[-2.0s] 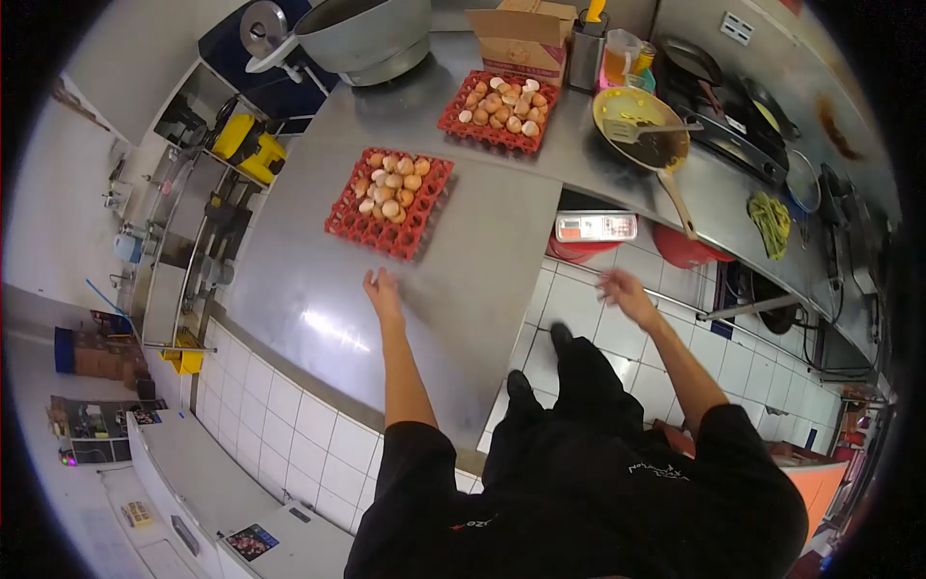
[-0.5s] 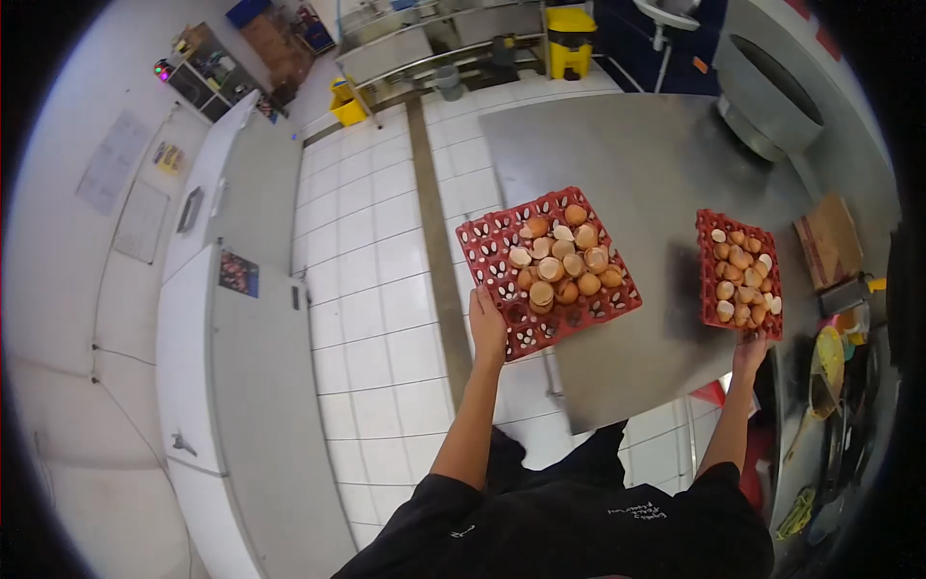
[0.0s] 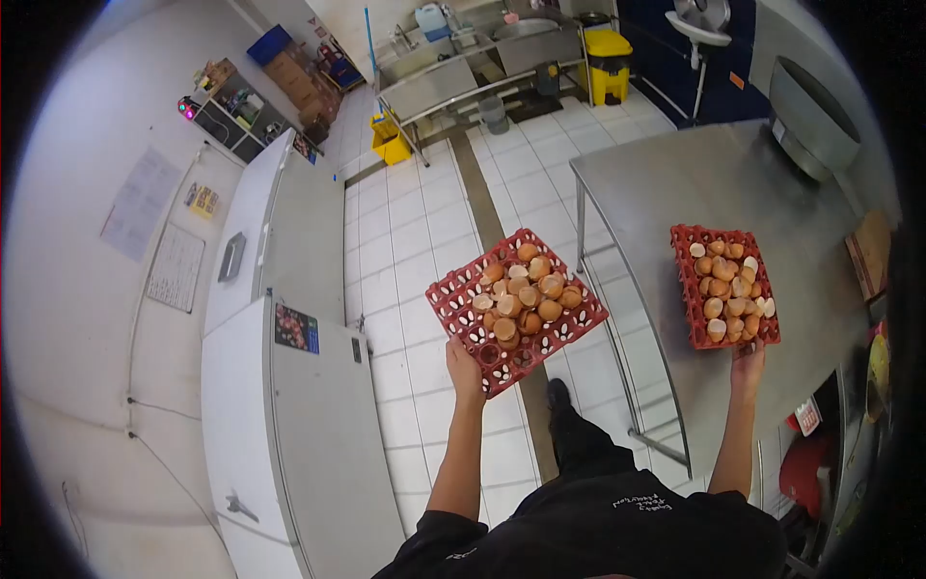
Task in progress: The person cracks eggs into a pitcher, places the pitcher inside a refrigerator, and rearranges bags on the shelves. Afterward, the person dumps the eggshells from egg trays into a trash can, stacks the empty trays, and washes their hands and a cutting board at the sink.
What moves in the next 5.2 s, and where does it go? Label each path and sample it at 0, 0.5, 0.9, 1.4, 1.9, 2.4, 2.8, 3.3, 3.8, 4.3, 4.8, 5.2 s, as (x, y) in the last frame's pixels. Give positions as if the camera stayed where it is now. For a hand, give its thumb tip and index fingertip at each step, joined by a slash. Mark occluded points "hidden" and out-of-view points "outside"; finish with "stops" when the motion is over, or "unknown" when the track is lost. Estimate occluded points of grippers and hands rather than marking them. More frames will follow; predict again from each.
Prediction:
red plastic egg tray: (517, 308) (468, 303) (426, 140) (491, 31) (517, 19) (522, 8) (535, 4) (538, 7) (517, 32) (489, 43) (486, 50) (474, 51)
red plastic egg tray: (725, 287) (742, 289) (673, 142) (663, 62) outside (581, 4) (580, 7) (575, 13) (579, 13) (581, 6) (583, 9) (587, 11)
left hand: (453, 336)/(469, 334) (409, 334)/(425, 328) (381, 156)/(393, 155) (454, 30)/(465, 32) (489, 14)/(495, 19) outside/(506, 7) outside/(525, 3) outside/(534, 4) (506, 20)/(506, 29) (478, 36)/(477, 44) (473, 38)/(477, 47) (546, 76)/(550, 83)
right hand: (760, 336)/(756, 326) (762, 353)/(759, 342) (706, 201)/(706, 196) (692, 91)/(696, 94) (643, 0)/(644, 3) outside outside (631, 14)/(630, 21) outside outside outside outside

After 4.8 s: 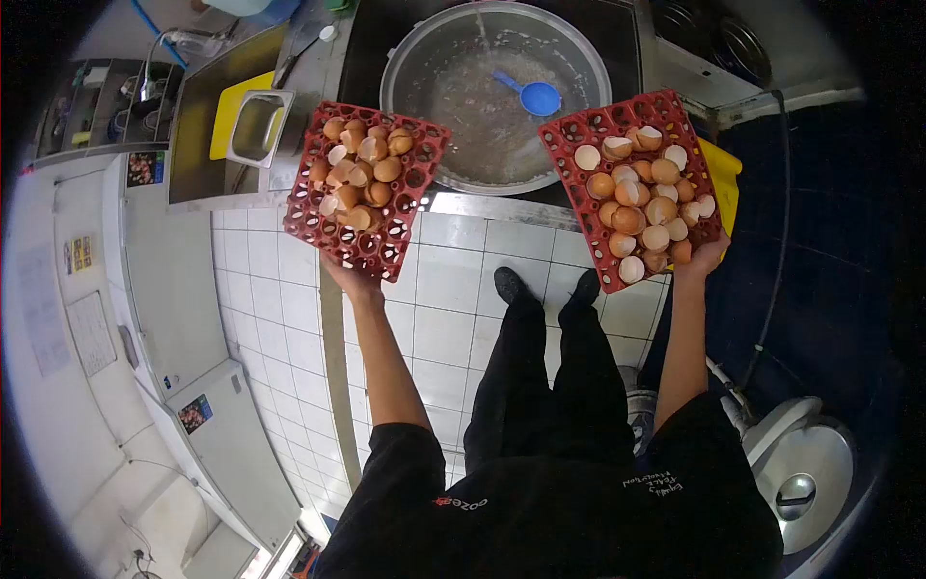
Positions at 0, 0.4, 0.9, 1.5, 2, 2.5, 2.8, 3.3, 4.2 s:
red plastic egg tray: (363, 187) (337, 182) (337, 182) (337, 182) (337, 182) (337, 182) (337, 182) (337, 182) (314, 190)
red plastic egg tray: (634, 188) (639, 196) (672, 278) (652, 317) (637, 252) (607, 209) (626, 208) (626, 313) (520, 168)
yellow trash can lid: (721, 177) (721, 177) (603, 180) (618, 183) (618, 126) (630, 131) (648, 145) (652, 113) (650, 95)
left hand: (319, 249)/(335, 229) (455, 283)/(460, 280) (564, 216)/(568, 214) (570, 218)/(578, 221) (594, 123)/(607, 121) (604, 125)/(614, 125) (605, 134)/(616, 131) (618, 67)/(625, 73) (322, 241)/(331, 233)
right hand: (724, 225)/(708, 205) (720, 232)/(709, 213) (719, 314)/(715, 298) (701, 346)/(696, 329) (694, 287)/(688, 277) (643, 190)/(657, 204) (657, 214)/(666, 220) (693, 352)/(692, 332) (591, 191)/(596, 171)

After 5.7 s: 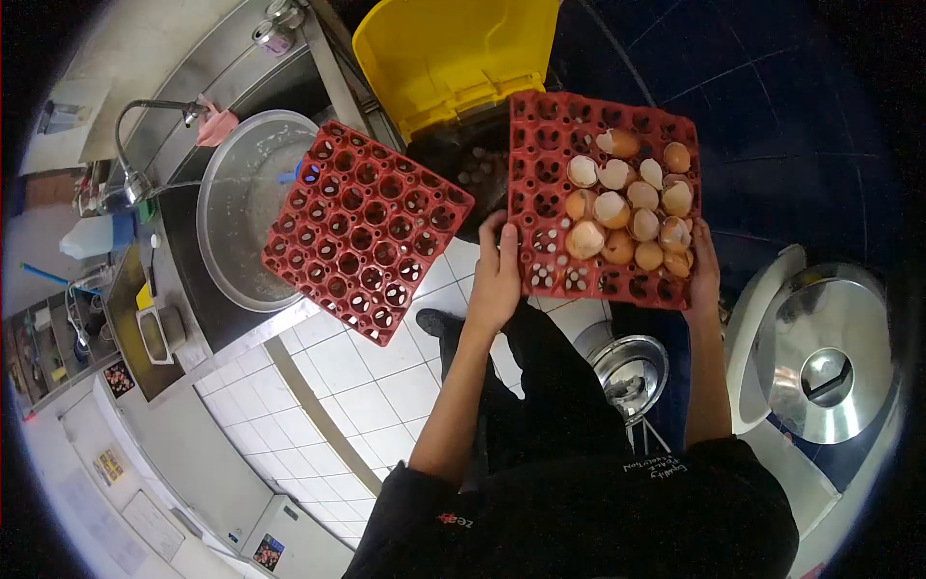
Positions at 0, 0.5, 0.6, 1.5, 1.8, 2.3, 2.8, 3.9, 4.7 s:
red plastic egg tray: (605, 200) (541, 186) (539, 181) (481, 298) (203, 416) (177, 500) (156, 477) (74, 366) (66, 297)
red plastic egg tray: (366, 229) (366, 232) (366, 230) (313, 392) (257, 462) (220, 485) (160, 475) (94, 374) (68, 297)
left hand: (511, 228)/(501, 216) (297, 271)/(295, 281) (301, 257)/(302, 267) (263, 422)/(269, 408) (234, 483)/(243, 473) (213, 515)/(209, 504) (167, 500)/(165, 492) (85, 385)/(86, 376) (65, 309)/(68, 301)
right hand: (699, 231)/(685, 214) (554, 181)/(566, 180) (544, 173)/(560, 174) (682, 336)/(677, 272) (207, 408)/(203, 380) (170, 493)/(165, 484) (153, 473)/(154, 468) (78, 364)/(78, 359) (63, 278)/(64, 271)

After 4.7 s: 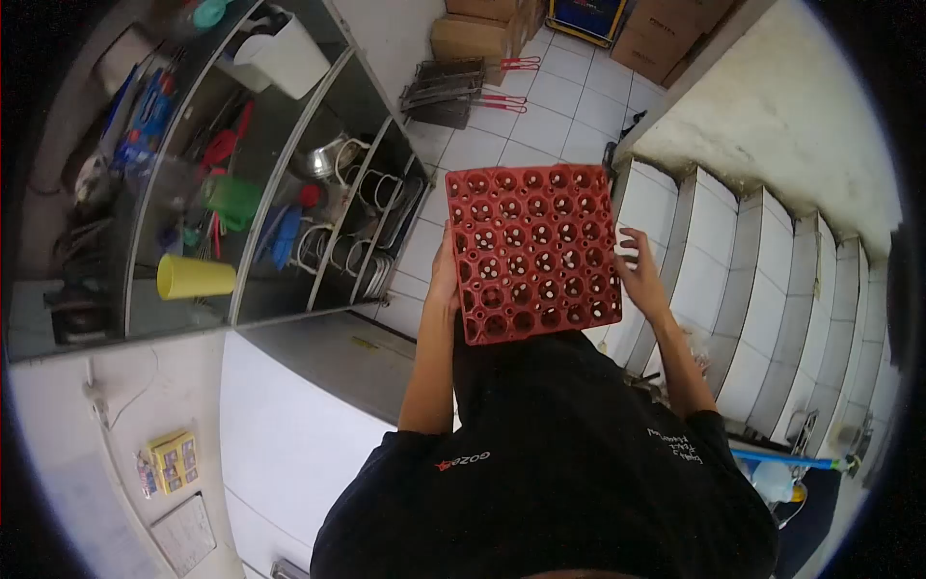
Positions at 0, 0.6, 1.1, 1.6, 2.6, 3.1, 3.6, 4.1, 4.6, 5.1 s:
red plastic egg tray: (532, 252) (517, 145) (471, 147) (428, 132) hidden hidden hidden hidden hidden hidden
red plastic egg tray: (532, 261) (519, 148) (473, 149) (431, 132) hidden hidden hidden hidden hidden hidden
left hand: (447, 226)/(473, 220) (472, 143)/(475, 158) (455, 173)/(449, 182) (559, 298)/(560, 306) (640, 379)/(653, 378) (613, 519)/(621, 522) (641, 538)/(648, 531) (640, 529)/(647, 520) (682, 526)/(686, 516) (702, 508)/(697, 499)
right hand: (616, 251)/(618, 229) (565, 136)/(565, 134) (496, 134)/(498, 126) (539, 149)/(537, 149) (434, 497)/(437, 491) outside (654, 568)/(654, 563) (740, 466)/(741, 459) (700, 507)/(694, 505) (703, 506)/(697, 500)

